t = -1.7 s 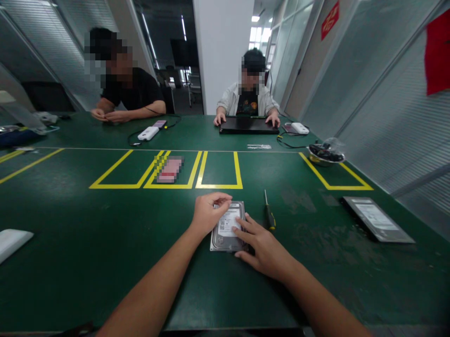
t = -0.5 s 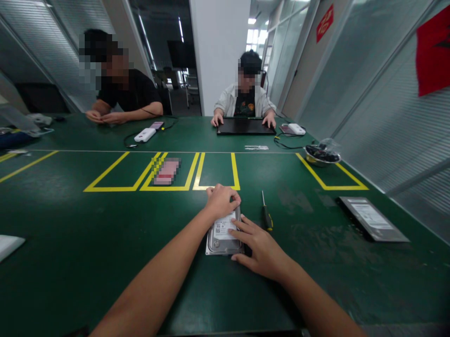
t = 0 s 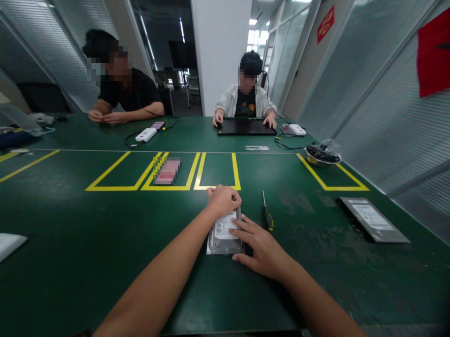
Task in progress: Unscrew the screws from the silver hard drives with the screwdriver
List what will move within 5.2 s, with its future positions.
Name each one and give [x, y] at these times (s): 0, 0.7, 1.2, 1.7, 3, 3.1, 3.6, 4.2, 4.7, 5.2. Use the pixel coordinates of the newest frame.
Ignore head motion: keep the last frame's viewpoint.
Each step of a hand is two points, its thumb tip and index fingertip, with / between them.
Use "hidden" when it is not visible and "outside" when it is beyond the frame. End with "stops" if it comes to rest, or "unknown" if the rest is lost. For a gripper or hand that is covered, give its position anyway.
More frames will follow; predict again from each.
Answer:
black and yellow screwdriver: [267, 215] [267, 215] [262, 205] [270, 206] [255, 185] [254, 185] [252, 185] [240, 184] [232, 182] [235, 182]
left hand: [238, 201]/[239, 204] [232, 211]/[235, 210] [229, 212]/[234, 211] [227, 211]/[233, 211] stops
right hand: [237, 258]/[229, 231] [248, 229]/[245, 223] [261, 219]/[264, 211] [273, 209]/[275, 203] [259, 184]/[268, 173] [259, 184]/[268, 173] [257, 185]/[266, 173] [247, 181]/[249, 173] [241, 180]/[239, 175] [241, 180]/[244, 178]

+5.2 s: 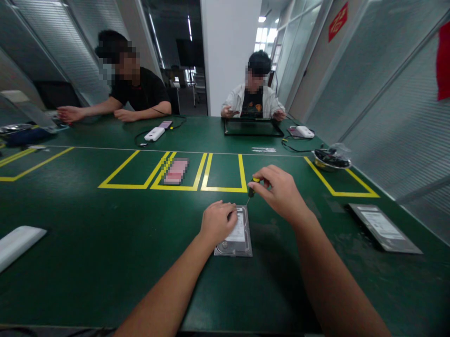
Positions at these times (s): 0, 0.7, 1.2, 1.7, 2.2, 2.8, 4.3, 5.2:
left hand: [235, 211]/[239, 210] [235, 211]/[239, 210] [235, 213]/[239, 212] [233, 211]/[235, 208] [231, 210]/[229, 201] [230, 209]/[226, 200] [240, 219]/[237, 204] [240, 219]/[237, 204]

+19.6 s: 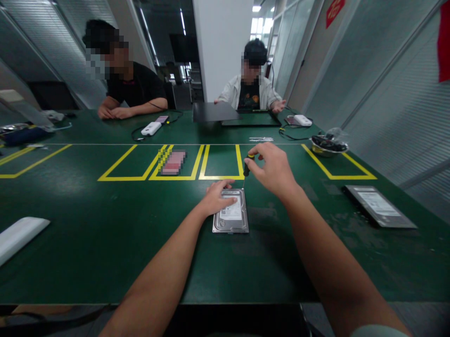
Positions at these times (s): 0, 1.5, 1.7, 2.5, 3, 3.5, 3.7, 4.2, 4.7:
right hand: [250, 160]/[250, 158] [246, 160]/[244, 155] [249, 159]/[245, 155] [252, 160]/[245, 153] [250, 158]/[243, 152] [243, 160]/[246, 158] [244, 160]/[246, 158] [248, 159]/[245, 157] [245, 160]/[243, 156]

